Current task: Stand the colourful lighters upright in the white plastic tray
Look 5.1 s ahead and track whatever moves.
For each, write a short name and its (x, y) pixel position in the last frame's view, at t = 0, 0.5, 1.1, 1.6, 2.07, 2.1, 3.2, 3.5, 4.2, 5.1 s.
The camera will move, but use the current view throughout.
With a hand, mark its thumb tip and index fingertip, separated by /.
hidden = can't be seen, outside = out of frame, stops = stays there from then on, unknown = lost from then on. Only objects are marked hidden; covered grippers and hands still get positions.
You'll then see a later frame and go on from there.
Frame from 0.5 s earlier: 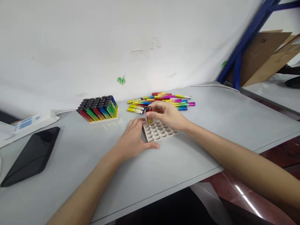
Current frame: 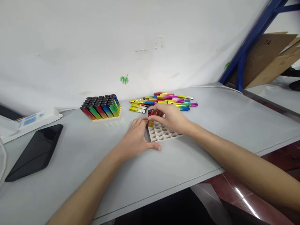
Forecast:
red and gold lighter: (150, 119) (144, 117) stops
green and gold lighter: hidden hidden (173, 100) (169, 100) (173, 101) (173, 101) (168, 105) (159, 113) (152, 115) (151, 117)
left hand: (163, 149)/(153, 123) (158, 140)/(147, 125) (156, 139)/(146, 124) (157, 139)/(146, 124) (157, 140)/(146, 123) (157, 140)/(146, 123) (157, 140)/(146, 124) (157, 140)/(147, 123) (158, 142)/(148, 124) (158, 142)/(148, 122)
right hand: (147, 118)/(150, 116) (171, 102)/(171, 105) (174, 103)/(172, 100) (166, 93)/(167, 99) (170, 87)/(173, 104) (170, 89)/(174, 105) (166, 93)/(167, 109) (155, 104)/(158, 105) (151, 113)/(152, 108) (150, 118)/(149, 112)

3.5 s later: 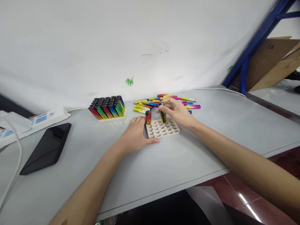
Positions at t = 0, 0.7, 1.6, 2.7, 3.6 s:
green and gold lighter: (163, 114) (156, 116) stops
blue and gold lighter: (189, 112) (189, 112) (189, 112) (175, 100) (183, 111)
right hand: (159, 106)/(162, 107) (155, 114)/(156, 109) (154, 119)/(153, 113) (171, 102)/(171, 101) (174, 90)/(171, 102)

